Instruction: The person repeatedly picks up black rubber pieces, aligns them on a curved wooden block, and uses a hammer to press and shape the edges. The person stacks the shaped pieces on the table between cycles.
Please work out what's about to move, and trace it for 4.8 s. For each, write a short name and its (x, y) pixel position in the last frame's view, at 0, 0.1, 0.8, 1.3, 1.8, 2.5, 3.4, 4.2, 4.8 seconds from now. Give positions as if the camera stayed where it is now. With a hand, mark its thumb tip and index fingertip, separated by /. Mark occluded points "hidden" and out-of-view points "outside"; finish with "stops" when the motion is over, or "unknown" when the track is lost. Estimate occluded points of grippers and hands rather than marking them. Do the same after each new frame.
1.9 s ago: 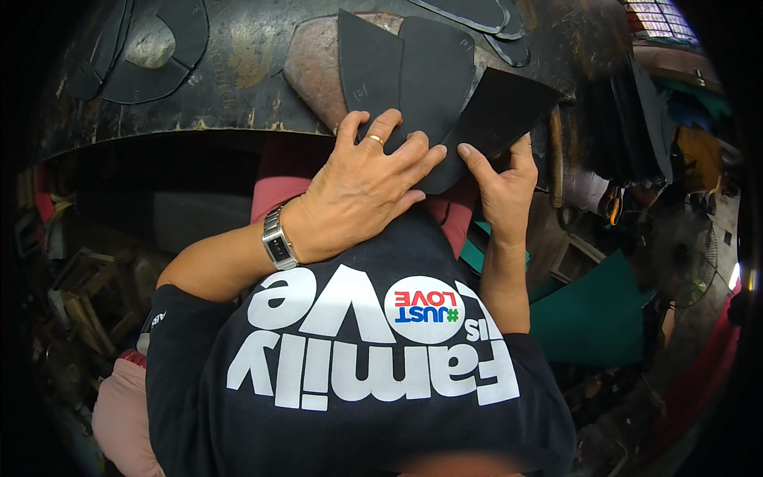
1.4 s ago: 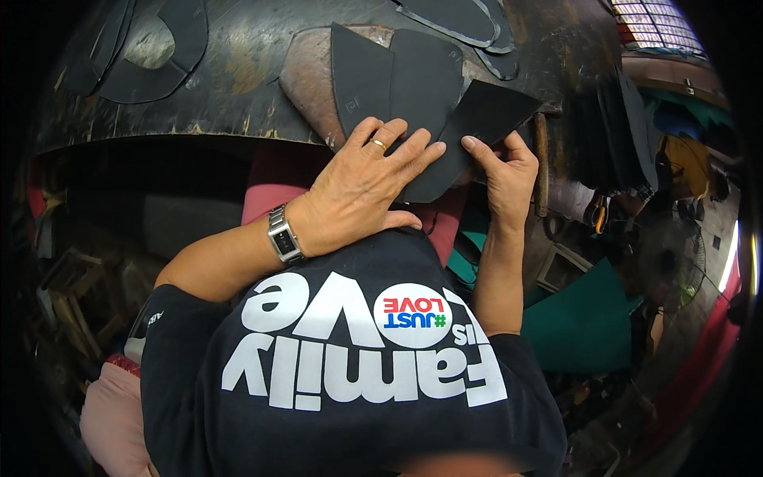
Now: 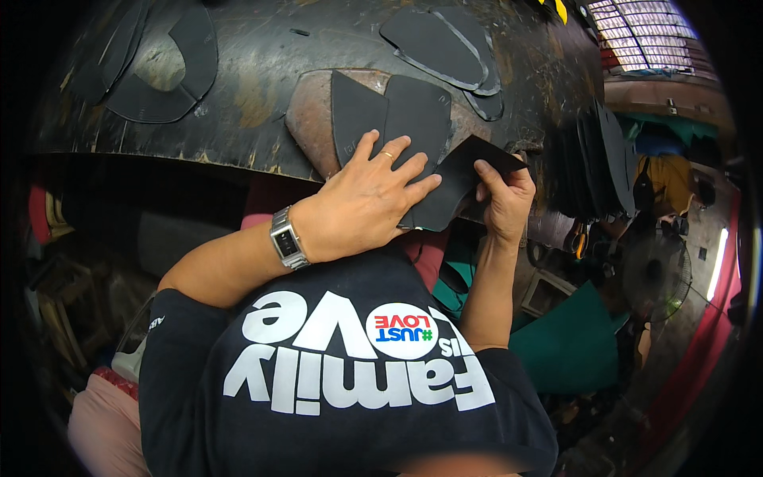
black rubber shoe upper: (417, 141) (418, 142) (415, 140) (413, 143) (408, 152) (405, 151) (386, 166) (389, 191) (384, 206)
left hand: (398, 224)/(438, 177) (399, 225)/(438, 176) (419, 215)/(435, 174) (407, 219)/(434, 174) (389, 244)/(436, 183) (364, 239)/(428, 191) (351, 134)/(349, 74) (351, 152)/(346, 145) (352, 159)/(345, 149)
right hand: (476, 159)/(486, 152) (477, 162)/(485, 154) (467, 142)/(473, 149) (463, 143)/(472, 136) (454, 148)/(453, 121) (438, 127)/(460, 111) (395, 130)/(395, 94) (403, 109)/(410, 108) (393, 142)/(392, 144)

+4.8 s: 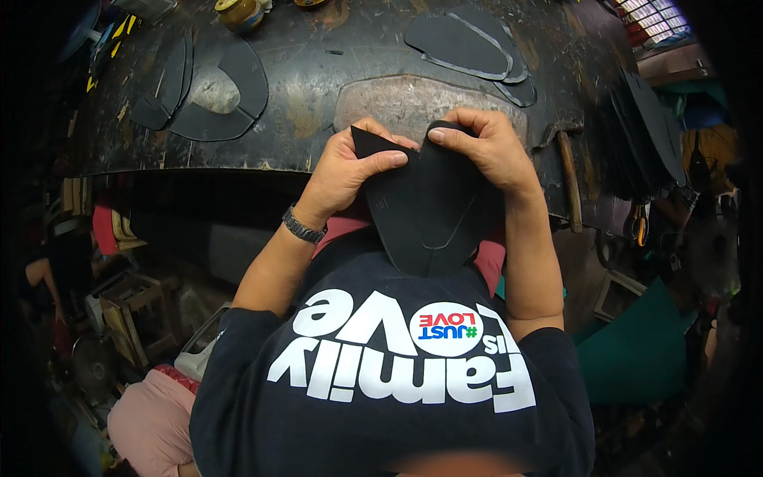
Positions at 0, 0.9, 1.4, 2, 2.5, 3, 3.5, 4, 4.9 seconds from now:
black rubber shoe upper: (432, 197) (434, 200) (425, 176) (412, 166) (409, 168) (406, 161) (405, 159) (407, 158) (410, 167)
left hand: (397, 155)/(389, 147) (403, 154)/(389, 149) (408, 123)/(394, 113) (398, 103)/(396, 70) (393, 100)/(400, 50) (366, 168)/(346, 108) (368, 163)/(347, 114) (374, 168)/(348, 126) (385, 182)/(342, 107)
right hand: (431, 136)/(432, 139) (432, 139)/(434, 145) (428, 109)/(430, 110) (417, 125)/(408, 114) (416, 127)/(402, 110) (403, 162)/(404, 109) (402, 160)/(400, 106) (400, 160)/(401, 111) (390, 146)/(404, 110)

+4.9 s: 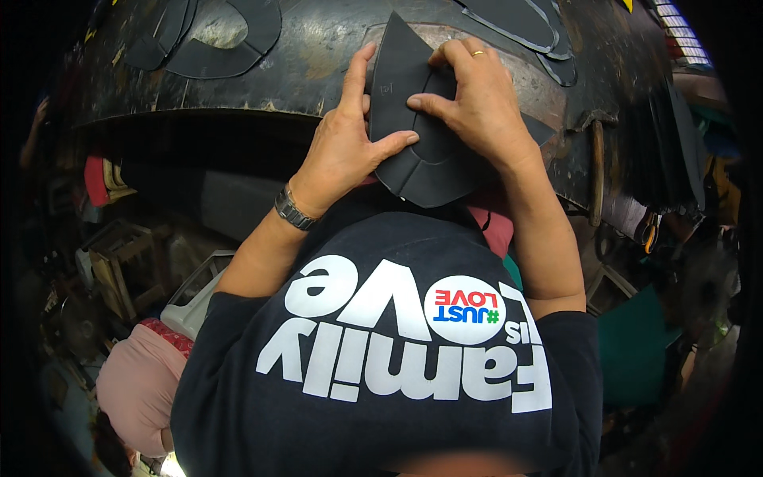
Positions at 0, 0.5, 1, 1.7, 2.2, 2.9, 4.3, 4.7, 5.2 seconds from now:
black rubber shoe upper: (435, 125) (453, 113) (460, 113) (454, 120) (454, 122) (462, 111) (461, 79) (459, 82) (458, 87)
hammer with wooden handle: (597, 155) (578, 110) (574, 69) (478, 94) (483, 103) (477, 133) (505, 134) (605, 217) (503, 152)
left hand: (405, 138)/(366, 50) (413, 138)/(371, 50) (428, 139)/(387, 32) (431, 136)/(393, 30) (405, 155)/(344, 64) (414, 157)/(381, 80) (408, 128)/(381, 84) (406, 126)/(383, 87) (405, 129)/(393, 98)
right hand: (416, 99)/(437, 63) (565, 109)/(583, 85) (532, 91)/(547, 52) (487, 120)/(487, 85) (488, 135)/(491, 102) (485, 161)/(490, 132) (493, 192)/(503, 143) (543, 225)/(540, 175) (512, 197)/(519, 167)

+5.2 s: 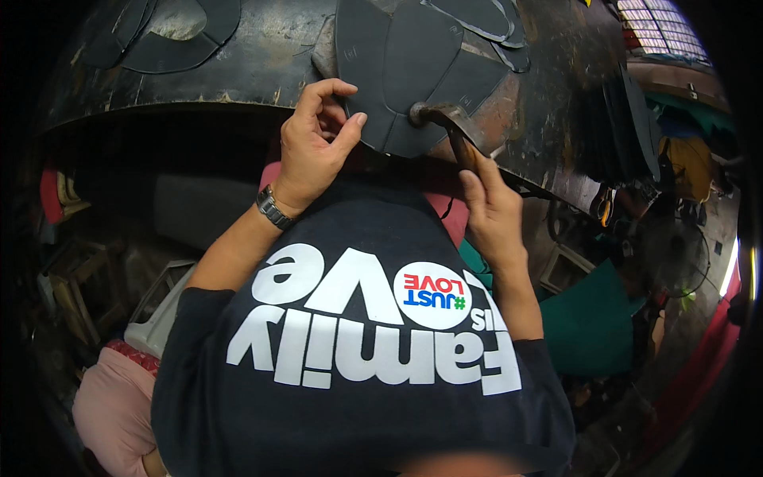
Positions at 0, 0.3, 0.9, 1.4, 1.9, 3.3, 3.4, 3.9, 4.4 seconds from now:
black rubber shoe upper: (414, 74) (414, 76) (406, 87) (407, 94) (406, 96) (430, 74) (430, 73) (435, 104) (648, 111)
hammer with wooden handle: (458, 136) (467, 124) (532, 116) (494, 103) (592, 122) (437, 139) (444, 129) (542, 129) (542, 129)
left hand: (360, 116)/(349, 86) (361, 122)/(353, 94) (355, 135)/(355, 120) (352, 141)/(353, 128) (349, 142)/(351, 130) (380, 124)/(374, 113) (378, 124)/(371, 107) (378, 136)/(389, 97) (417, 153)/(447, 119)
right hand: (469, 178)/(474, 149) (493, 178)/(511, 138) (515, 163)/(537, 122) (501, 149)/(511, 118) (540, 148)/(557, 109) (452, 180)/(456, 146) (466, 173)/(472, 141) (526, 150)/(564, 128) (663, 154)/(695, 161)

